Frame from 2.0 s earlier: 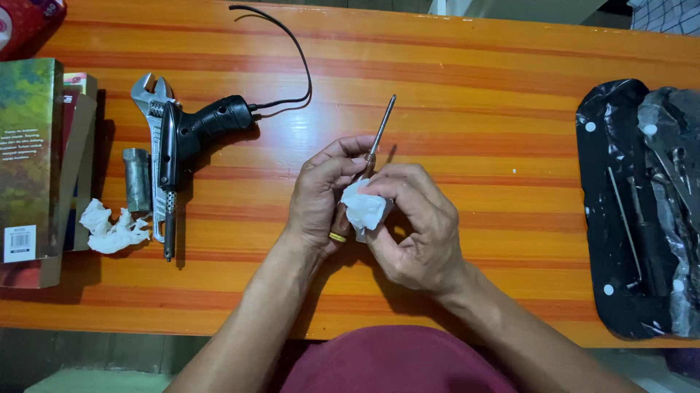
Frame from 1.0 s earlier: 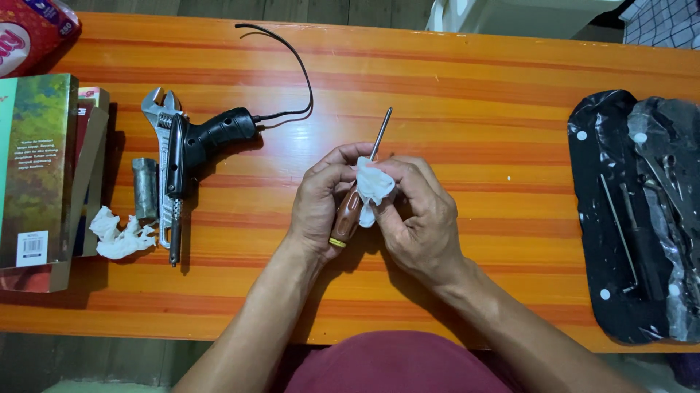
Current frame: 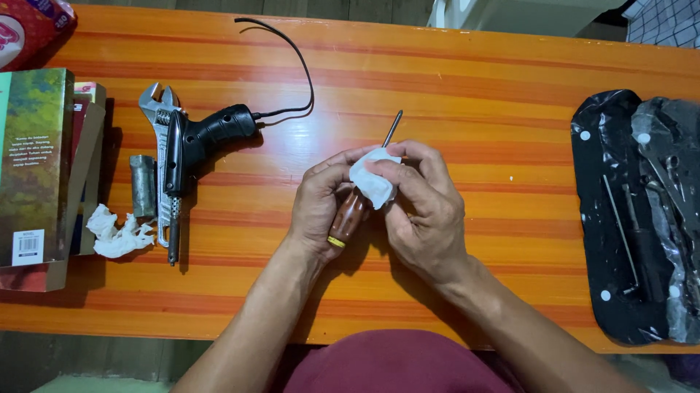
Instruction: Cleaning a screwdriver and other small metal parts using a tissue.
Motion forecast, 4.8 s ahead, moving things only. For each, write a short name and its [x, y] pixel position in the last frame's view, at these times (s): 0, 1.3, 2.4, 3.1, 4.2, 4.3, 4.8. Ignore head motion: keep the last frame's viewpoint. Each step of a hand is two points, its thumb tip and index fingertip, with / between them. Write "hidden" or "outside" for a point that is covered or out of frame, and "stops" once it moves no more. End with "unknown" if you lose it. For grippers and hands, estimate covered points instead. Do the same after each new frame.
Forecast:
crumpled white tissue: [374, 177] [435, 198] [360, 205] [373, 176] [379, 187] stops
right hand: [387, 190]/[372, 166] [439, 207]/[431, 184] [371, 217]/[368, 188] [376, 190]/[383, 163] [387, 207]/[387, 176] [386, 212]/[392, 178] [375, 212]/[385, 184]

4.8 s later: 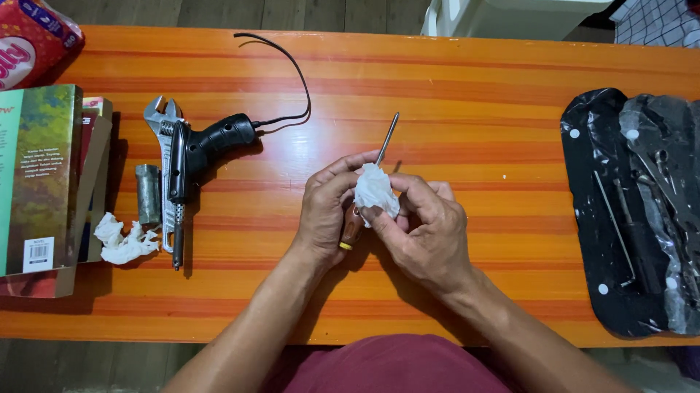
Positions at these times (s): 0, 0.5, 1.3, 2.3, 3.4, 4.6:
crumpled white tissue: [375, 192] [371, 185] [376, 187] [385, 184] [370, 195] [359, 200]
right hand: [372, 213]/[381, 185] [391, 199]/[379, 171] [376, 207]/[379, 181] [394, 196]/[384, 160] [374, 204]/[374, 176] [373, 218]/[363, 207]

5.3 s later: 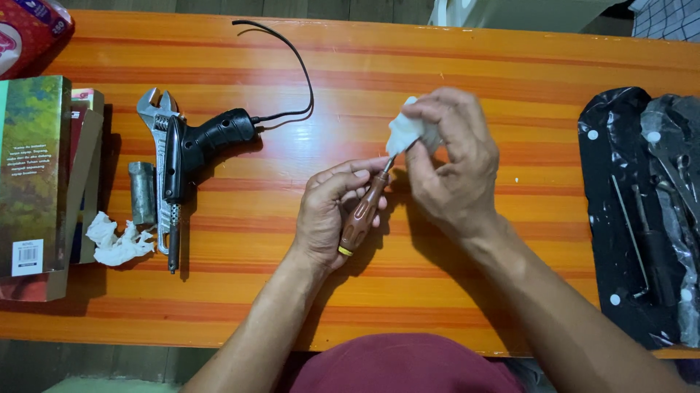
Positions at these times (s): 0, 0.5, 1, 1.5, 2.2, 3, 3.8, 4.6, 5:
brown-handled screwdriver: [378, 183] [374, 183] [372, 183] [374, 184] [375, 181] [375, 181] [375, 176] [367, 168] [372, 178]
crumpled white tissue: [409, 130] [393, 156] [390, 165] [393, 167] [396, 154] [388, 182] [369, 209] [343, 228] [367, 183]
left hand: [358, 173]/[384, 163] [356, 169]/[375, 160] [361, 172]/[378, 160] [365, 171]/[380, 161] [364, 175]/[382, 163] [362, 174]/[379, 158] [352, 169]/[377, 154] [325, 143]/[367, 147] [337, 155]/[374, 155]
right hand: [418, 139]/[411, 110] [402, 163]/[402, 137] [388, 178]/[394, 160] [391, 175]/[394, 161] [395, 165]/[399, 150] [381, 189]/[387, 164] [361, 210]/[364, 188] [351, 247]/[336, 224] [370, 198]/[359, 164]

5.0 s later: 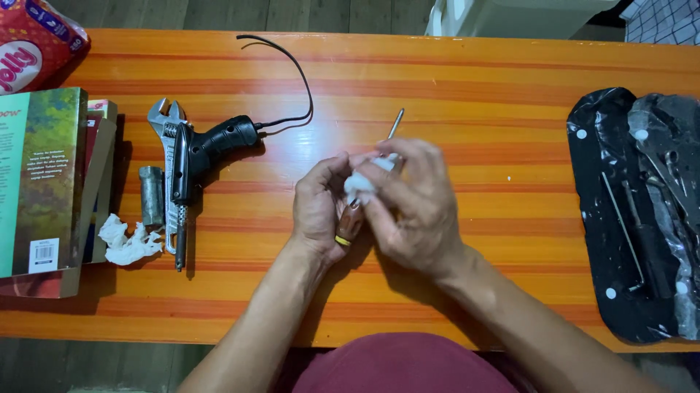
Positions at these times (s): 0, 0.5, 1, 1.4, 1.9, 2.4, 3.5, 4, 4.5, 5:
brown-handled screwdriver: [372, 178] [373, 183] [352, 171] [354, 180] [357, 178] [378, 163] [380, 164] [384, 167] [381, 159] [381, 155]
crumpled white tissue: [366, 179] [401, 125] [333, 224] [366, 156] [372, 160] [359, 210] [363, 216] [376, 173] [366, 180] [364, 176]
left hand: [338, 156]/[373, 156] [369, 174]/[381, 164] [343, 160]/[367, 148] [345, 163]/[365, 159] [348, 163]/[368, 160] [368, 150]/[392, 143] [370, 156]/[388, 141] [377, 154]/[397, 137] [369, 146]/[388, 132] [366, 145]/[389, 134]
right hand: [369, 194]/[358, 161] [403, 131]/[409, 101] [337, 250]/[321, 233] [387, 158]/[368, 141] [380, 171]/[371, 151] [371, 220]/[363, 195] [366, 223]/[360, 196] [391, 179]/[384, 155] [381, 195]/[371, 162] [370, 189]/[364, 153]

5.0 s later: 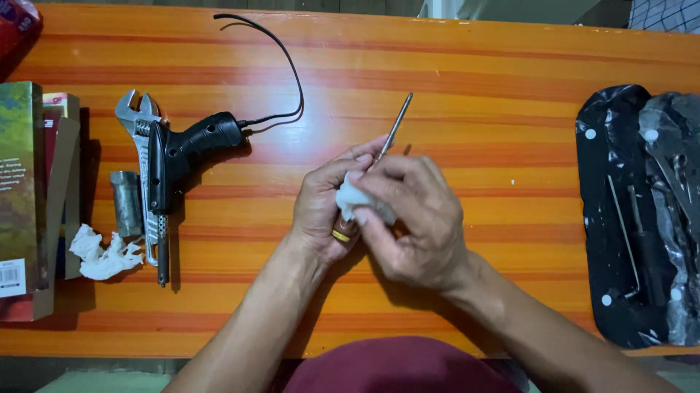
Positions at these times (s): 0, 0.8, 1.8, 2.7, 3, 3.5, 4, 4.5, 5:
brown-handled screwdriver: [375, 167] [375, 169] [367, 178] [372, 175] [372, 176] [375, 177] [378, 172] [384, 176] [382, 181]
crumpled white tissue: [358, 199] [359, 200] [357, 209] [376, 169] [389, 160] [387, 167] [345, 235] [375, 178] [349, 216]
left hand: [359, 157]/[384, 142] [363, 162]/[386, 142] [354, 165]/[378, 148] [349, 155]/[371, 160] [354, 160]/[377, 152] [356, 172]/[382, 150] [365, 163]/[393, 143] [360, 159]/[376, 165] [353, 153]/[393, 156]
right hand: [363, 211]/[357, 176] [377, 209]/[365, 191] [380, 213]/[367, 199] [393, 183]/[378, 154] [397, 171]/[395, 141] [394, 172]/[399, 151] [366, 238]/[341, 222] [395, 185]/[375, 162] [356, 229]/[341, 203]

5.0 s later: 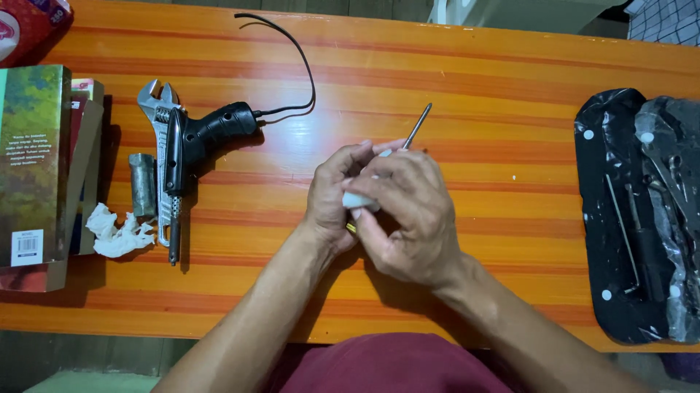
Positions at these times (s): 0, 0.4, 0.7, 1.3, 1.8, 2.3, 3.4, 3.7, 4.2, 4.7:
brown-handled screwdriver: [389, 169] [388, 166] [387, 168] [394, 166] [389, 159] [394, 169] [400, 158] [400, 162] [394, 163] [390, 153]
crumpled white tissue: [358, 199] [367, 202] [407, 143] [415, 138] [367, 208] [427, 125] [392, 162] [418, 129] [400, 140] [369, 208]
left hand: [362, 141]/[400, 145] [353, 139]/[395, 141] [371, 146]/[400, 144] [383, 159]/[405, 145] [369, 151]/[400, 136] [376, 167]/[404, 149] [366, 143]/[386, 150] [375, 156]/[400, 149] [378, 165]/[395, 150] [374, 154]/[393, 134]
right hand: [364, 213]/[351, 185] [377, 211]/[372, 196] [422, 155]/[418, 150] [431, 150]/[423, 123] [371, 220]/[366, 190] [445, 143]/[422, 118] [397, 166]/[391, 137] [425, 133]/[418, 112] [416, 162]/[403, 145] [365, 213]/[369, 195]

